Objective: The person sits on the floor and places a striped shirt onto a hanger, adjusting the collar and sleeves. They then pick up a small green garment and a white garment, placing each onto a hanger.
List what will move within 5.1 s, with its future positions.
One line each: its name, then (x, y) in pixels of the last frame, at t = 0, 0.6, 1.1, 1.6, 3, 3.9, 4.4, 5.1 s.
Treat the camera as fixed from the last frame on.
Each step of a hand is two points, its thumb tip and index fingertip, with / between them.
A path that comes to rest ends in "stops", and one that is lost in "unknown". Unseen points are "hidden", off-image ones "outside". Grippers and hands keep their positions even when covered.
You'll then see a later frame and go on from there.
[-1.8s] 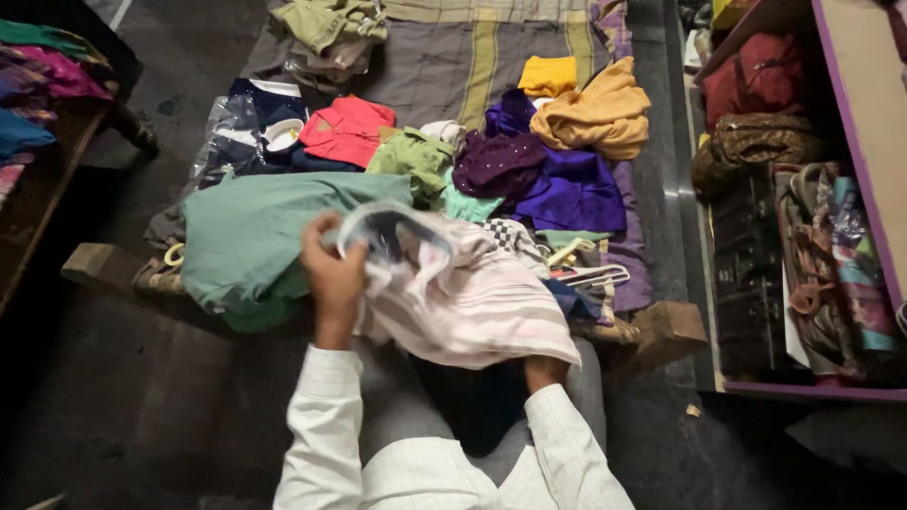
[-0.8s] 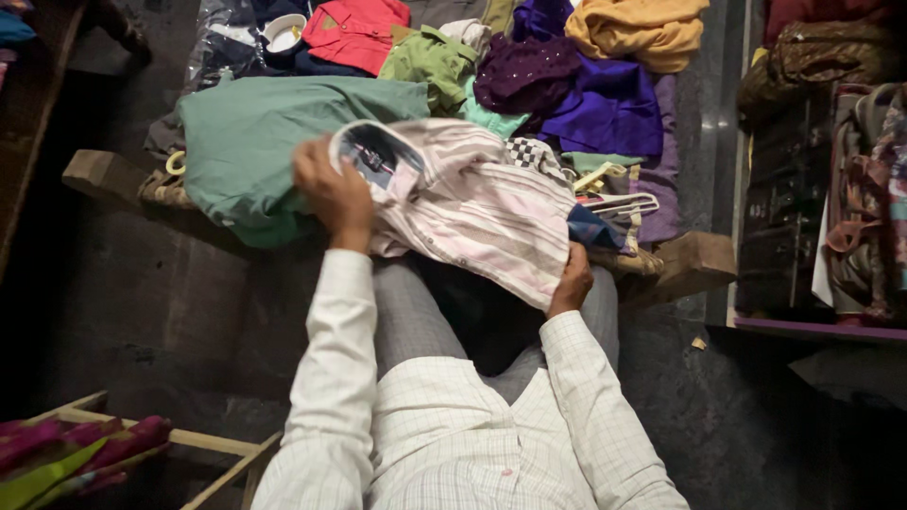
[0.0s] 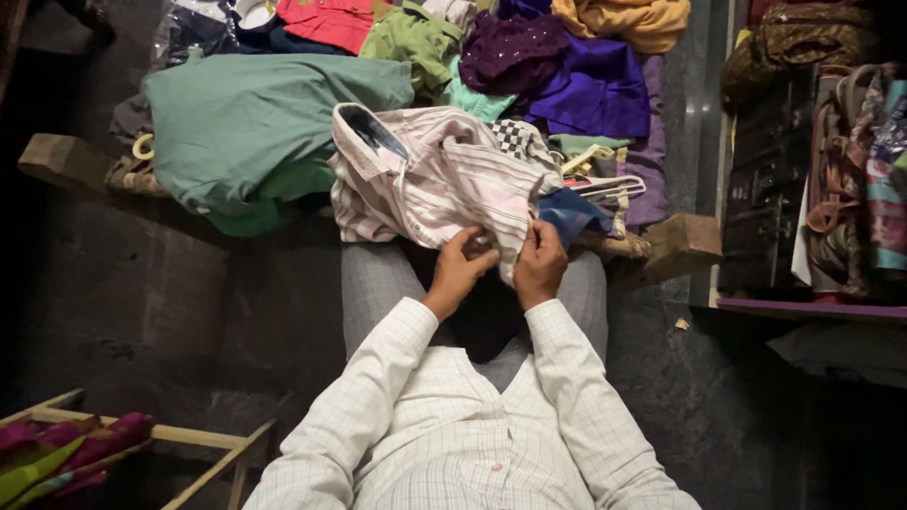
pink and white striped shirt: (442, 181) (457, 160) (444, 172) (452, 174) (447, 181) (455, 178) (457, 182) (445, 169)
small blue jeans: (570, 213) (562, 217) (572, 202) (572, 202) (555, 202) (549, 205) (555, 205) (664, 147)
cream plastic hanger: hidden (629, 183) (597, 202) (597, 202) (601, 198) (577, 200) (601, 193) (765, 142)
left hand: (496, 252)/(486, 227) (447, 163)/(444, 158) (481, 200)/(480, 188) (495, 230)/(484, 195) (480, 230)/(479, 215) (450, 147)/(439, 133) (445, 146)/(437, 135) (408, 94)/(408, 91)
right hand: (530, 224)/(529, 224) (634, 182)/(624, 187) (519, 232)/(525, 229) (538, 227)/(539, 219) (578, 208)/(575, 215) (552, 206)/(547, 215) (586, 197)/(580, 214) (717, 165)/(736, 128)

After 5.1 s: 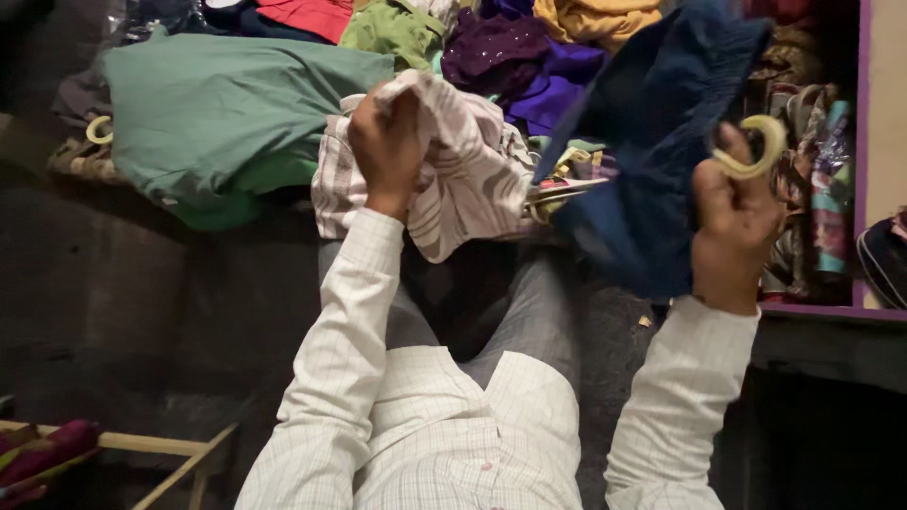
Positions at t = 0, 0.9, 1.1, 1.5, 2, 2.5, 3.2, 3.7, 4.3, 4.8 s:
pink and white striped shirt: (442, 163) (429, 167) (428, 169) (439, 172) (452, 184) (449, 187) (461, 188) (469, 188) (477, 177) (483, 152)
small blue jeans: (655, 149) (557, 204) (554, 169) (561, 173) (557, 175) (557, 177) (555, 174) (558, 171) (557, 168) (553, 175)
left hand: (408, 86)/(407, 83) (549, 205)/(546, 208) (563, 238)/(560, 238) (549, 245)/(544, 226) (405, 142)/(401, 144) (417, 190)/(413, 194) (444, 183)/(444, 182) (464, 189)/(467, 186) (480, 177)/(477, 164) (467, 139)/(458, 134)
right hand: (706, 168)/(722, 133) (495, 222)/(495, 198) (507, 234)/(507, 212) (501, 229)/(501, 210) (494, 228)/(497, 208) (493, 224)/(496, 205) (490, 223)/(493, 203) (484, 227)/(490, 211) (478, 226)/(494, 195) (469, 236)/(481, 207)

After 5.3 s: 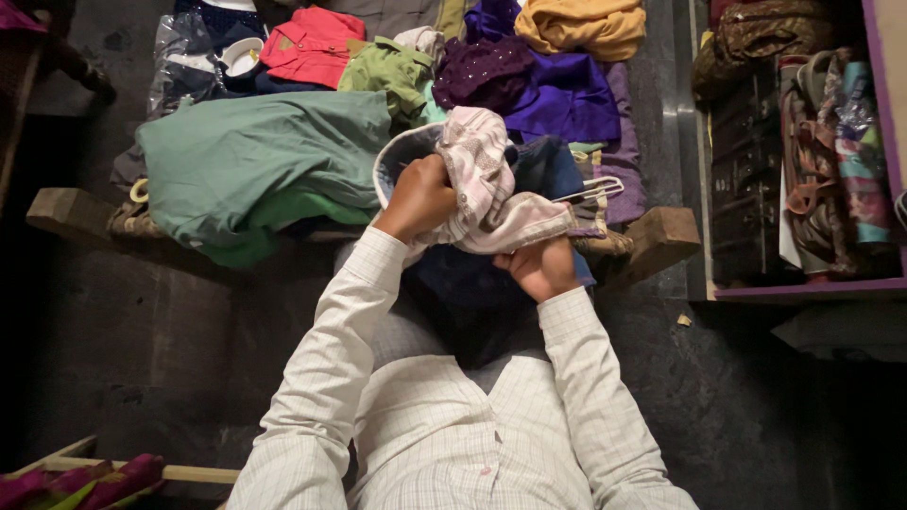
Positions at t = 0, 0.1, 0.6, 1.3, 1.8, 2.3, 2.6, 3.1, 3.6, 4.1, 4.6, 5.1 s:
pink and white striped shirt: (479, 184) (481, 184) (470, 186) (477, 164) (484, 194) (474, 209) (473, 202) (469, 208) (479, 177) (486, 195) (493, 195) (499, 176)
small blue jeans: (517, 220) (489, 269) (480, 271) (493, 262) (476, 279) (537, 161) (531, 162) (531, 165) (460, 257) (433, 251) (404, 244) (468, 208)
left hand: (461, 181)/(455, 177) (463, 184)/(455, 180) (441, 190)/(444, 184) (431, 176)/(431, 168) (445, 204)/(452, 197) (441, 209)/(441, 200) (438, 215)/(441, 206) (436, 224)/(439, 223) (423, 203)/(426, 197) (471, 218)/(474, 207) (485, 210)/(488, 153) (428, 172)/(425, 174)
right hand: (558, 206)/(514, 206) (545, 200)/(508, 205) (530, 185)/(515, 181) (606, 158)/(613, 156) (547, 183)/(520, 172) (545, 180)/(485, 179) (528, 186)/(490, 182) (515, 196)/(510, 184) (616, 149)/(612, 134) (517, 215)/(505, 187) (489, 225)/(486, 206) (566, 167)/(555, 160)

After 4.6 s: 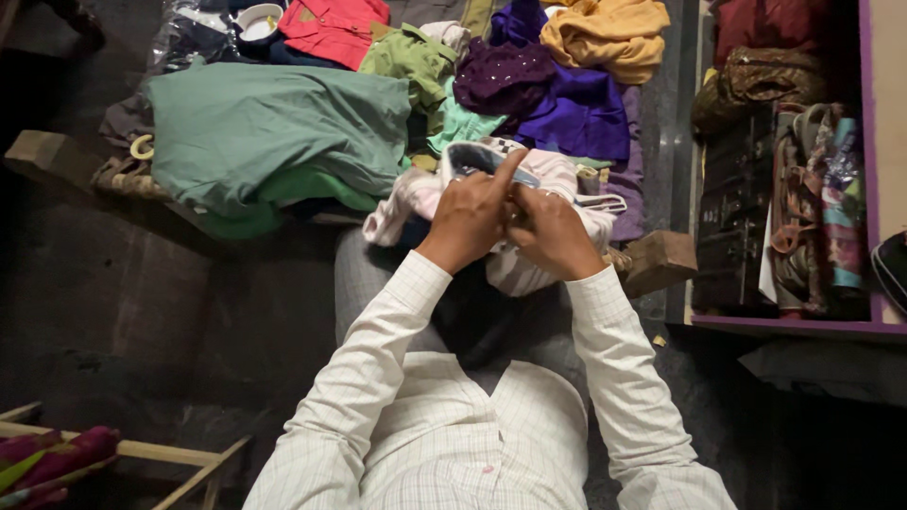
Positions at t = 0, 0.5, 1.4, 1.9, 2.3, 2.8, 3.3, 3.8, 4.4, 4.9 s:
pink and white striped shirt: (517, 191) (533, 172) (545, 144) (528, 142) (532, 169) (512, 236) (518, 221) (522, 229) (519, 233) (530, 216)
small blue jeans: (421, 231) (494, 201) (464, 146) (448, 182) (438, 181) (439, 213) (433, 203) (438, 219) (444, 217) (457, 208)
left hand: (505, 206)/(519, 148) (464, 160)/(459, 161) (548, 178)/(547, 188) (587, 201)/(575, 192) (545, 197)/(546, 187) (487, 211)/(486, 196) (504, 155)/(506, 150) (509, 185)/(528, 162) (465, 132)/(471, 131) (409, 148)/(431, 137)
right hand: (510, 221)/(508, 202) (599, 171)/(588, 163) (590, 179)/(591, 166) (552, 199)/(544, 194) (543, 208)/(534, 206) (534, 229)/(522, 218) (539, 220)/(528, 209) (549, 210)/(535, 209) (547, 228)/(544, 225) (568, 214)/(561, 206)

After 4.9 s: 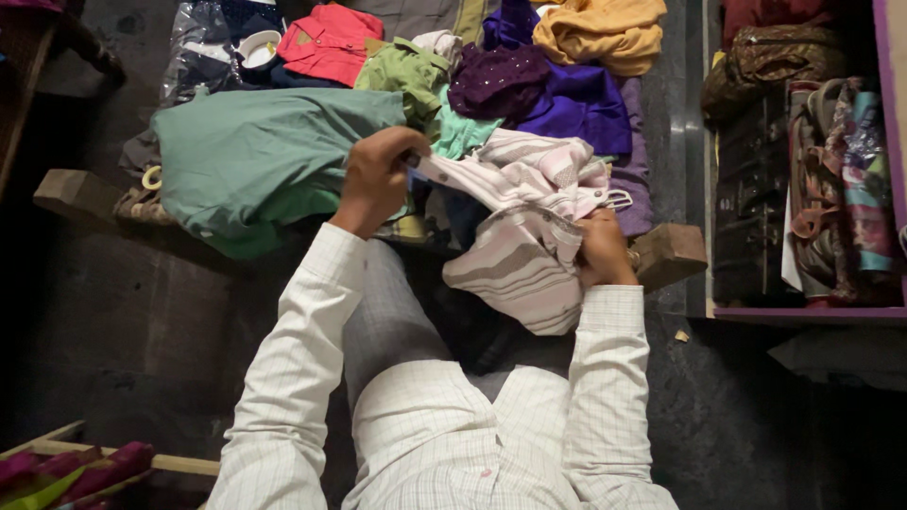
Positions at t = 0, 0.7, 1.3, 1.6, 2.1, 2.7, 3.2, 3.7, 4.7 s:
pink and white striped shirt: (527, 220) (524, 201) (528, 203) (531, 182) (472, 227) (491, 200) (561, 221) (561, 225) (548, 209)
small blue jeans: (456, 215) hidden hidden hidden (408, 211) hidden hidden hidden hidden
left hand: (400, 160)/(420, 148) (410, 173)/(409, 163) (451, 129)/(449, 135) (394, 166)/(393, 171) (416, 171)/(412, 194) (501, 144)/(530, 117) (433, 182)/(436, 164) (431, 171)/(431, 173) (437, 209)/(431, 212)
right hand: (569, 215)/(561, 208) (571, 223)/(560, 214) (590, 198)/(585, 176) (581, 210)/(573, 186) (520, 230)/(511, 211) (521, 233)/(510, 213) (565, 236)/(567, 211) (569, 256)/(567, 236) (591, 213)/(586, 198)

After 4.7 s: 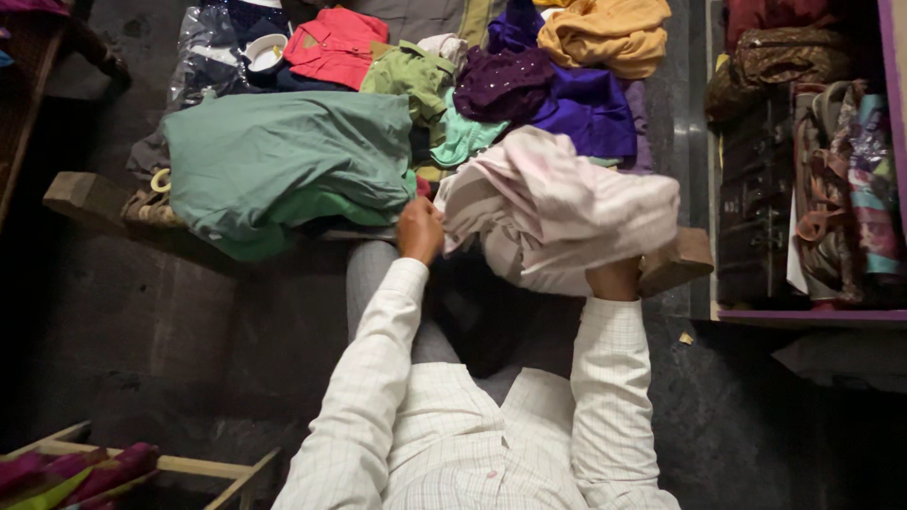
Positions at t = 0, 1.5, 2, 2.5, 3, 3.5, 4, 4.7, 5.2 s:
pink and white striped shirt: (550, 210) (509, 194) (484, 210) (509, 200) (514, 204) (523, 201) (525, 202) (492, 224) (483, 229)
cream plastic hanger: hidden (568, 196) (537, 210) (577, 201) (584, 199) (604, 198) (604, 201) (532, 209) (521, 215)
left hand: (438, 211)/(432, 214) (489, 136)/(492, 126) (473, 125)/(468, 118) (447, 184)/(447, 176) (440, 184)/(438, 187) (425, 165)/(438, 174) (429, 228)/(425, 244) (469, 122)/(443, 105) (462, 163)/(457, 137)
right hand: (593, 214)/(588, 198) (565, 199)/(562, 186) (542, 210)/(538, 200) (580, 199)/(576, 192) (587, 197)/(581, 193) (610, 202)/(604, 196) (610, 198)/(607, 198) (545, 220)/(532, 199) (526, 218)/(518, 210)

